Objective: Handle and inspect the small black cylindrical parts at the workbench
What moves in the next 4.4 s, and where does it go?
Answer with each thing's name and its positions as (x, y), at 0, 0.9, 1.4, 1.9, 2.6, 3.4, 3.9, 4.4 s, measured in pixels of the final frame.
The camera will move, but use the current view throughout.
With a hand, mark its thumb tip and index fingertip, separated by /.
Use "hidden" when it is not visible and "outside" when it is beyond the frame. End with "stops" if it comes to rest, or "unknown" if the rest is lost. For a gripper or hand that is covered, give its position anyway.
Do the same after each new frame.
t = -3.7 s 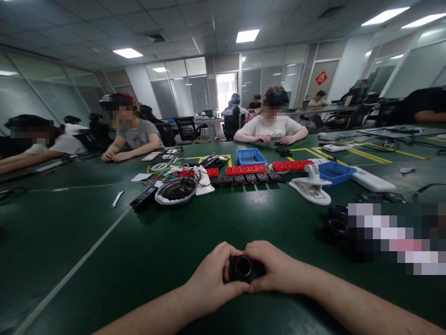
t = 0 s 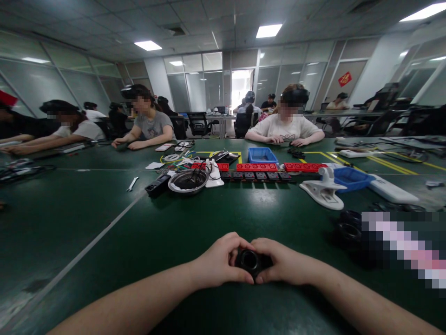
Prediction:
right hand: (258, 286)/(244, 264) (258, 288)/(246, 264) (246, 285)/(252, 260) (259, 290)/(248, 264) (244, 281)/(251, 259) (249, 286)/(255, 262) (259, 292)/(249, 266) (250, 293)/(254, 265)

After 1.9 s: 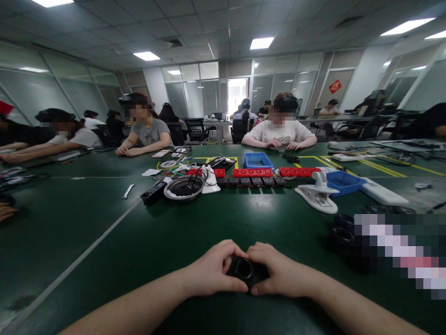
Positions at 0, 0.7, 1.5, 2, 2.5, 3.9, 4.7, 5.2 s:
left hand: (246, 294)/(246, 262) (248, 287)/(244, 258) (251, 294)/(243, 263) (248, 298)/(247, 264) (250, 300)/(246, 265) (248, 282)/(239, 257) (224, 225)/(221, 211) (222, 239)/(223, 221)
right hand: (255, 299)/(243, 272) (240, 290)/(247, 267) (244, 296)/(251, 270) (254, 302)/(245, 274) (245, 303)/(250, 273) (236, 290)/(248, 264) (258, 231)/(254, 221) (264, 246)/(257, 225)

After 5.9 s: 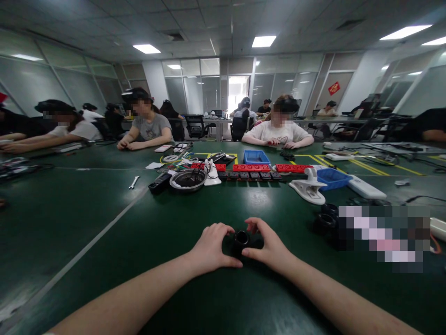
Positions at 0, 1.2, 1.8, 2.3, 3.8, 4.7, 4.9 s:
small black cylindrical fitting: (242, 243) (243, 248) (242, 248) (243, 255) (242, 253) stops
left hand: (240, 267)/(235, 235) (241, 268)/(242, 242) (243, 268)/(243, 248) (245, 285)/(244, 247) (245, 274)/(237, 253) (247, 275)/(236, 250) (244, 270)/(235, 252)
right hand: (241, 251)/(244, 224) (238, 271)/(240, 228) (244, 267)/(239, 243) (249, 273)/(235, 243) (244, 264)/(242, 246) stops

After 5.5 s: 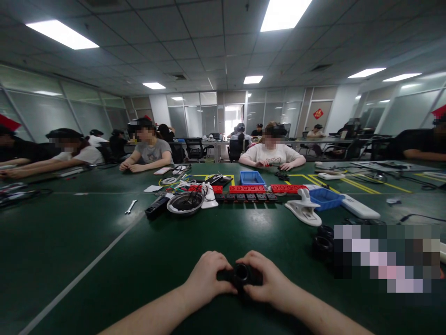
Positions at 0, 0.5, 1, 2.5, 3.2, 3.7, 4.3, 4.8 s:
left hand: (238, 296)/(233, 278) (244, 304)/(236, 277) (243, 317)/(236, 273) (236, 296)/(236, 271) (245, 302)/(237, 276) (243, 306)/(238, 273) (240, 305)/(243, 276) (245, 304)/(237, 280)
right hand: (247, 291)/(235, 268) (251, 292)/(235, 270) (245, 306)/(237, 257) (256, 296)/(232, 263) (240, 286)/(240, 273) (246, 293)/(232, 274) (252, 298)/(235, 272) (240, 293)/(242, 272)

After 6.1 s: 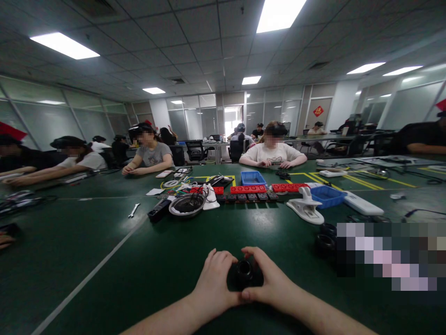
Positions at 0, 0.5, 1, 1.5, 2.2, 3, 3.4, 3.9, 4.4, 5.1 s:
left hand: (249, 302)/(239, 267) (244, 291)/(239, 272) (243, 298)/(242, 272) (250, 306)/(241, 265) (246, 307)/(246, 274) (246, 302)/(243, 273) (245, 301)/(245, 272) (246, 304)/(242, 268) (244, 298)/(238, 276) (253, 309)/(240, 270)
right hand: (246, 297)/(242, 252) (246, 286)/(240, 264) (249, 293)/(236, 265) (248, 291)/(240, 265) (250, 305)/(234, 264) (244, 292)/(240, 270) (249, 292)/(233, 268) (245, 302)/(238, 252) (245, 287)/(240, 270) (249, 288)/(238, 267)

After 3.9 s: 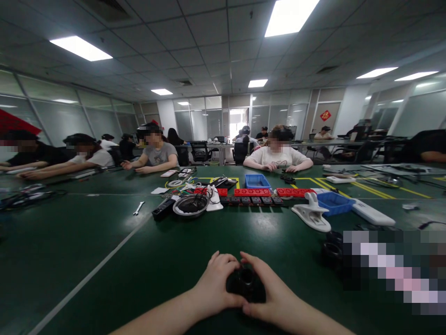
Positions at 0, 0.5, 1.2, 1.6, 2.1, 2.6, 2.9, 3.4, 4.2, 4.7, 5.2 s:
left hand: (248, 310)/(245, 272) (246, 304)/(240, 281) (256, 316)/(243, 275) (250, 300)/(241, 272) (247, 305)/(245, 272) (249, 318)/(244, 268) (248, 300)/(242, 279) (249, 311)/(246, 268) (248, 307)/(248, 277) (248, 296)/(249, 266) (247, 296)/(242, 271)
right hand: (247, 308)/(242, 255) (248, 292)/(243, 274) (252, 294)/(241, 271) (244, 301)/(241, 258) (247, 289)/(240, 268) (243, 294)/(244, 255) (244, 286)/(245, 272) (247, 295)/(240, 256) (252, 293)/(236, 268) (259, 304)/(244, 279) (247, 295)/(252, 285)

